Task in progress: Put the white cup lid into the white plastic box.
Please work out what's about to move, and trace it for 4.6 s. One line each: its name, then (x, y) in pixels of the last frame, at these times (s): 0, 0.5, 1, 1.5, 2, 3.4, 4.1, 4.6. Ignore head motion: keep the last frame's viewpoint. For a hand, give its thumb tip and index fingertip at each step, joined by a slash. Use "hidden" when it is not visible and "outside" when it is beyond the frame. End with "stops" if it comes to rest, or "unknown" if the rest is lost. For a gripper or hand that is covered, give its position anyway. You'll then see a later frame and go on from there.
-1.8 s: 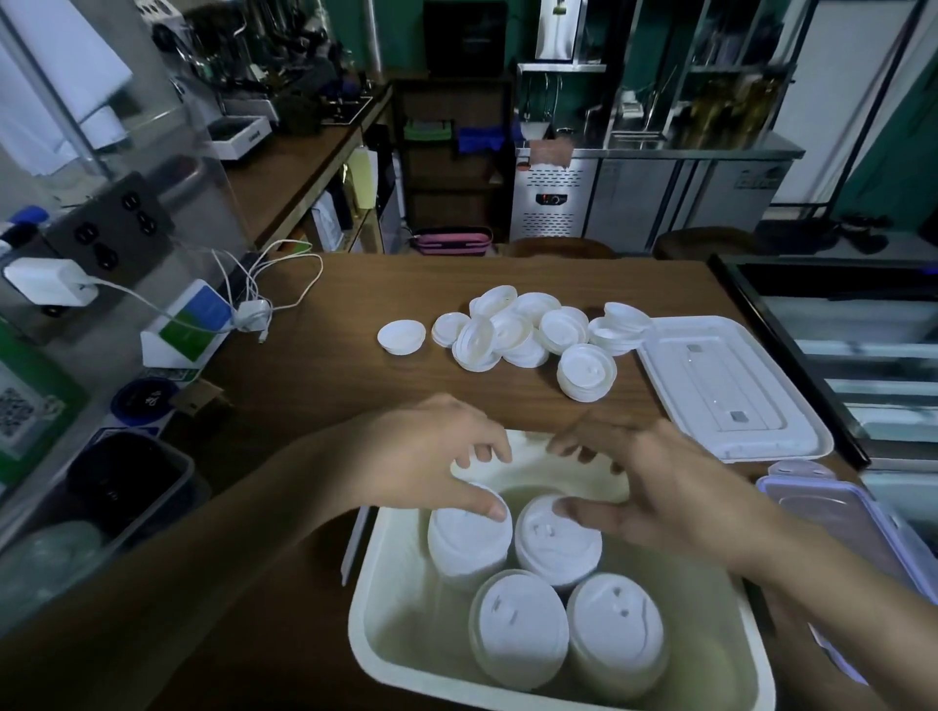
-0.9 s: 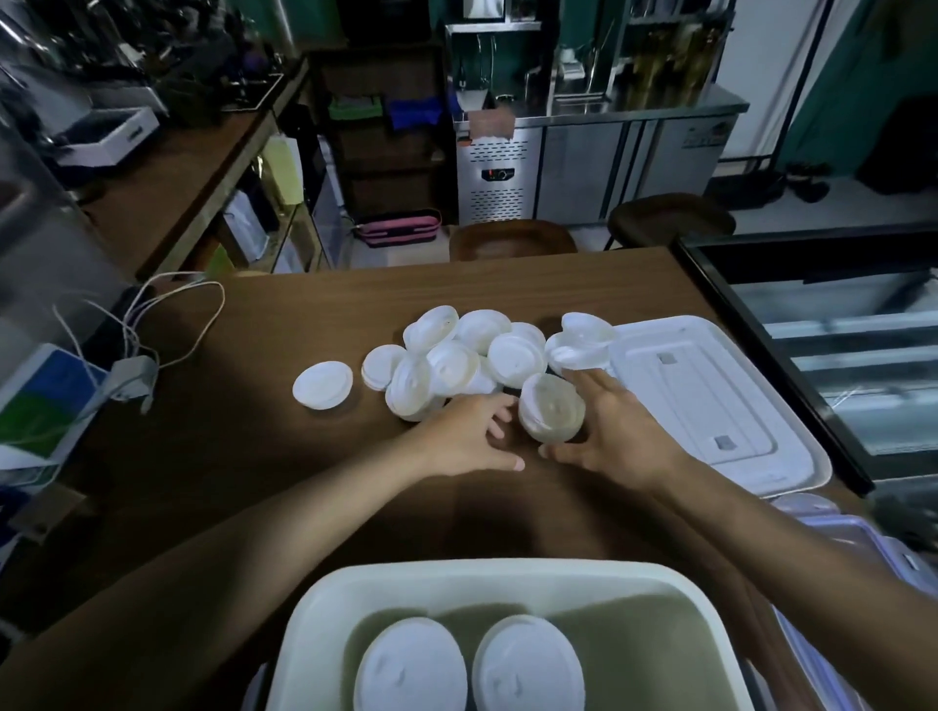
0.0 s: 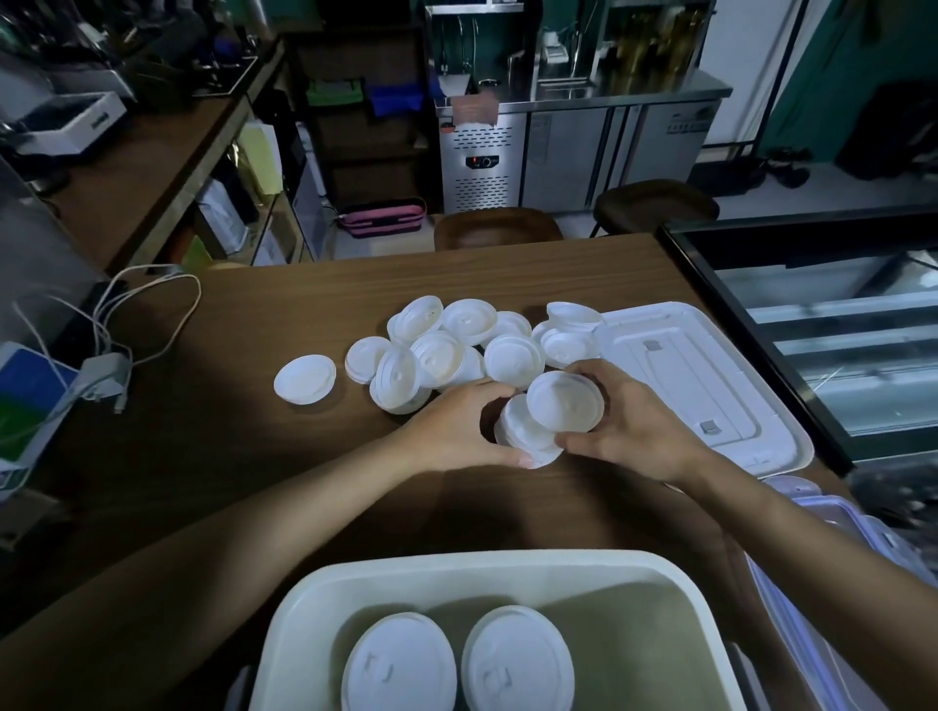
white cup lid: (564, 402) (563, 415) (570, 419) (551, 619) (524, 686) (518, 661) stops
white cup lid: (525, 428) (520, 444) (478, 436) (410, 632) outside (387, 695) stops
white cup lid: hidden hidden (515, 472) (515, 472) (515, 472) (515, 472) (518, 449) (518, 426)
left hand: (530, 455)/(524, 399) (523, 474)/(522, 418) (474, 476)/(483, 389) (410, 708)/(463, 550) outside/(447, 652) (418, 490)/(422, 464) (516, 497)/(513, 434) (479, 485)/(483, 420)
right hand: (556, 442)/(561, 378) (556, 457)/(558, 391) (573, 485)/(575, 382) outside/(503, 574) outside/(476, 623) (528, 497)/(521, 420) (511, 492)/(509, 429) (514, 464)/(506, 394)

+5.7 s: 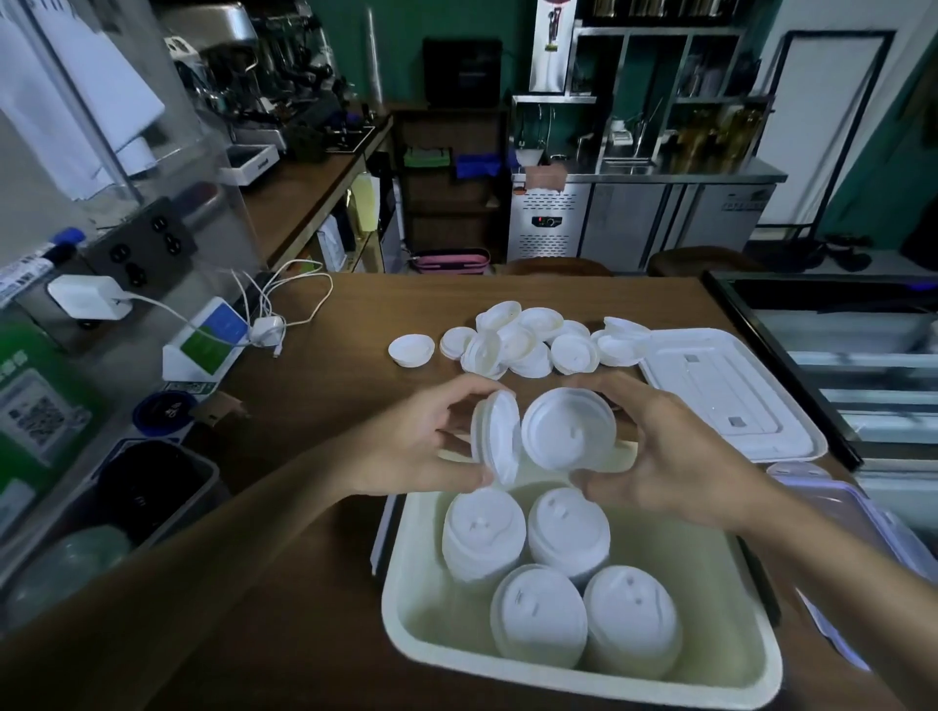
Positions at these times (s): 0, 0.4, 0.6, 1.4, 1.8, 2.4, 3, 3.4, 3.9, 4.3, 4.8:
white cup lid: (569, 431) (614, 483) (624, 493) (642, 602) (631, 615) stops
white cup lid: (497, 438) (527, 544) (539, 582) (540, 604) stops
white cup lid: (481, 352) (481, 352) (481, 352) (481, 352) (481, 352) (481, 352) (481, 353) (479, 349) (493, 354) (496, 422) (511, 550)
white cup lid: (514, 343) (514, 343) (514, 343) (514, 343) (514, 343) (514, 343) (524, 349) (518, 344) (545, 342) (588, 409) (652, 571)
left hand: (489, 478)/(509, 400) (527, 595)/(570, 507) (536, 628)/(581, 539) (536, 635)/(571, 576) (543, 642)/(571, 565) (555, 491)/(562, 453) (502, 370)/(486, 330) (499, 360)/(491, 328) (509, 381)/(507, 312) (507, 478)/(522, 371) (510, 603)/(589, 511)
right hand: (573, 480)/(561, 389) (618, 545)/(608, 455) (627, 556)/(605, 446) (664, 670)/(624, 568) (647, 665)/(582, 567) (611, 492)/(593, 444) (534, 371)/(533, 322) (509, 362)/(519, 320) (536, 377)/(541, 319) (578, 462)/(588, 387) (676, 653)/(606, 525)

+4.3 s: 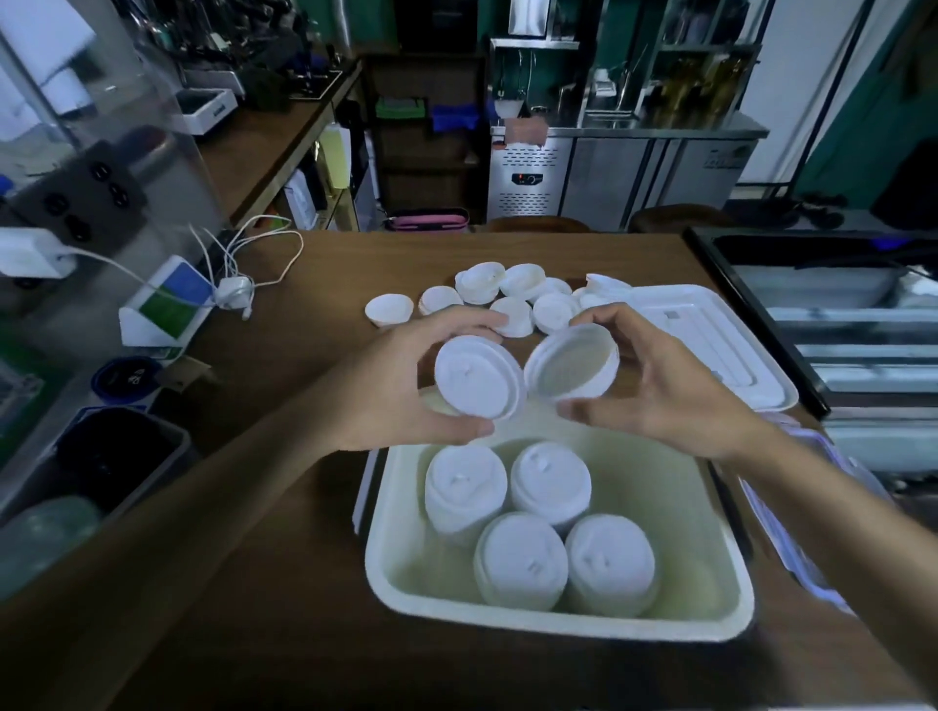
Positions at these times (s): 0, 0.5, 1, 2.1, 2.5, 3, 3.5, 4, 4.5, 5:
white cup lid: (478, 378) (495, 506) (532, 531) (525, 557) (523, 565) stops
white cup lid: (572, 364) (633, 521) (622, 546) (614, 565) (621, 568) stops
white cup lid: hidden (467, 322) (467, 322) (467, 322) (467, 322) (465, 316) (466, 320) (444, 316) (442, 346) (473, 438)
white cup lid: (511, 317) (511, 317) (511, 317) (511, 317) (511, 317) (511, 317) (505, 311) (505, 301) (536, 370) (558, 474)
left hand: (491, 432)/(505, 323) (494, 554)/(573, 463) (527, 592)/(555, 505) (531, 588)/(550, 528) (538, 396)/(538, 377) (474, 332)/(461, 304) (487, 339)/(461, 315) (460, 333)/(442, 291) (455, 390)/(446, 306) (487, 500)/(493, 396)
right hand: (562, 415)/(572, 339) (655, 593)/(589, 476) (645, 599)/(588, 500) (632, 620)/(576, 514) (593, 421)/(582, 370) (526, 344)/(527, 315) (500, 325)/(506, 288) (500, 323)/(501, 287) (533, 409)/(531, 335) (559, 522)/(551, 440)

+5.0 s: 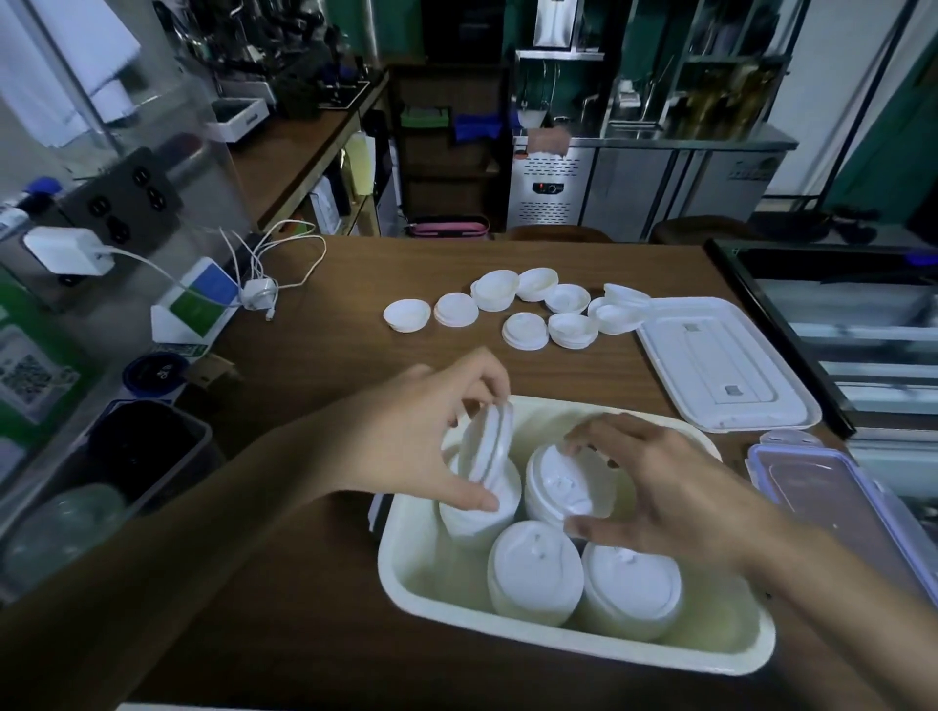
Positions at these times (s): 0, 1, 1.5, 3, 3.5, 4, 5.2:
white cup lid: (485, 443) (487, 497) (478, 477) stops
white cup lid: (525, 330) (525, 330) (525, 330) (505, 352) (504, 357) (536, 495) (533, 574)
white cup lid: (572, 328) (572, 328) (572, 328) (565, 337) (583, 348) (633, 462) (621, 576)
left hand: (496, 505)/(505, 402) (492, 522)/(506, 469) (511, 360)/(512, 340) (517, 361)/(502, 343) (518, 371)/(516, 330) (549, 540)/(565, 460) (545, 602)/(560, 554)
right hand: (568, 531)/(563, 448) (562, 504)/(548, 445) (556, 372)/(559, 336) (552, 361)/(559, 323) (570, 391)/(578, 307) (641, 530)/(615, 421) (629, 635)/(586, 526)

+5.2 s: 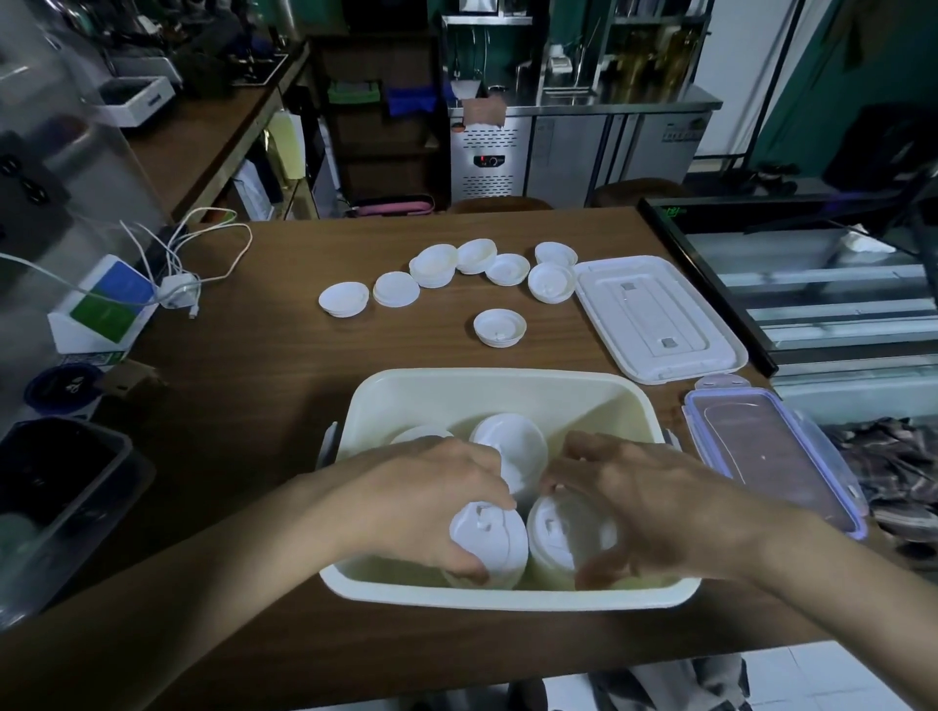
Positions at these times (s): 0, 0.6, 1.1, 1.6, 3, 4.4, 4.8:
white cup lid: (500, 327) (500, 327) (504, 319) (499, 332) (430, 367) (432, 463) (430, 457)
white cup lid: (551, 281) (551, 281) (551, 281) (549, 280) (516, 348) (508, 452) (507, 447)
left hand: (492, 565)/(507, 517) (522, 387)/(521, 361) (519, 314)/(508, 296) (509, 349)/(500, 309) (429, 417)/(442, 306) (437, 488)/(464, 405) (437, 478)/(454, 416)
right hand: (574, 584)/(528, 487) (547, 388)/(543, 341) (558, 305)/(565, 266) (536, 300)/(560, 250) (508, 402)/(498, 306) (511, 500)/(493, 405) (498, 475)/(479, 400)

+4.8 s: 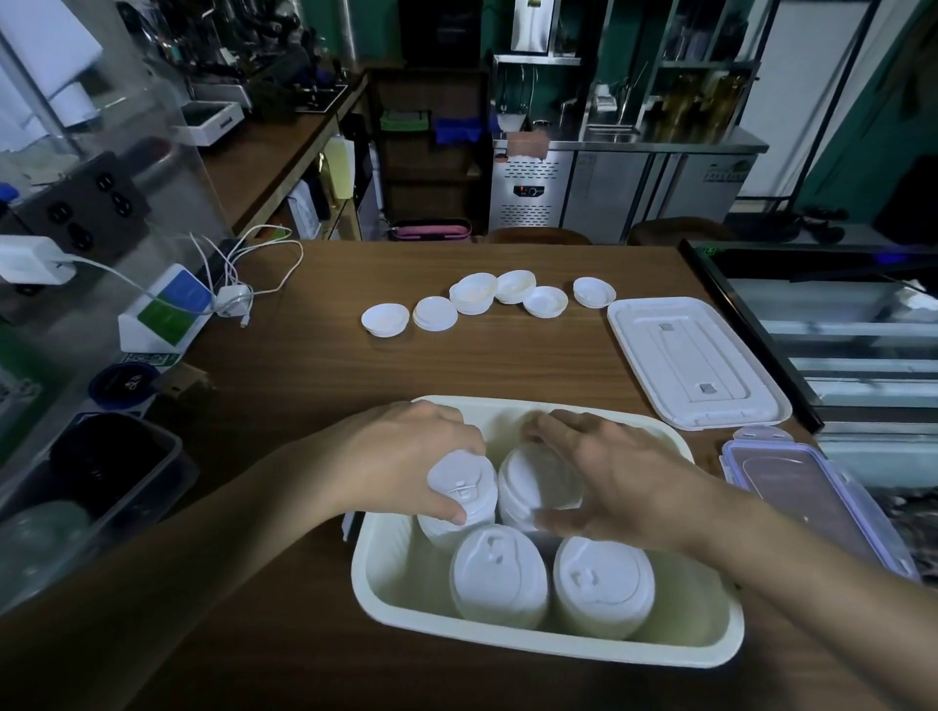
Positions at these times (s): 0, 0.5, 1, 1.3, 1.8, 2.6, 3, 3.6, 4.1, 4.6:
white cup lid: (384, 320) (384, 320) (384, 320) (384, 320) (391, 320) (389, 337) (396, 319) (454, 382) (487, 521) (506, 557)
white cup lid: (435, 312) (435, 312) (435, 312) (435, 312) (435, 312) (427, 315) (438, 299) (512, 361) (572, 484) (608, 570)
left hand: (470, 509)/(489, 447) (473, 510)/(477, 459) (469, 512)/(473, 463) (482, 438)/(478, 404) (412, 332)/(406, 297) (397, 344)/(371, 300) (407, 335)/(385, 279) (466, 425)/(460, 333) (489, 585)/(517, 492) (534, 609)/(546, 526)
right hand: (531, 512)/(516, 434) (531, 504)/(523, 455) (527, 505)/(517, 448) (520, 438)/(516, 390) (468, 338)/(471, 300) (423, 330)/(427, 299) (433, 322)/(433, 282) (499, 398)/(505, 331) (570, 544)/(567, 453) (603, 637)/(583, 529)

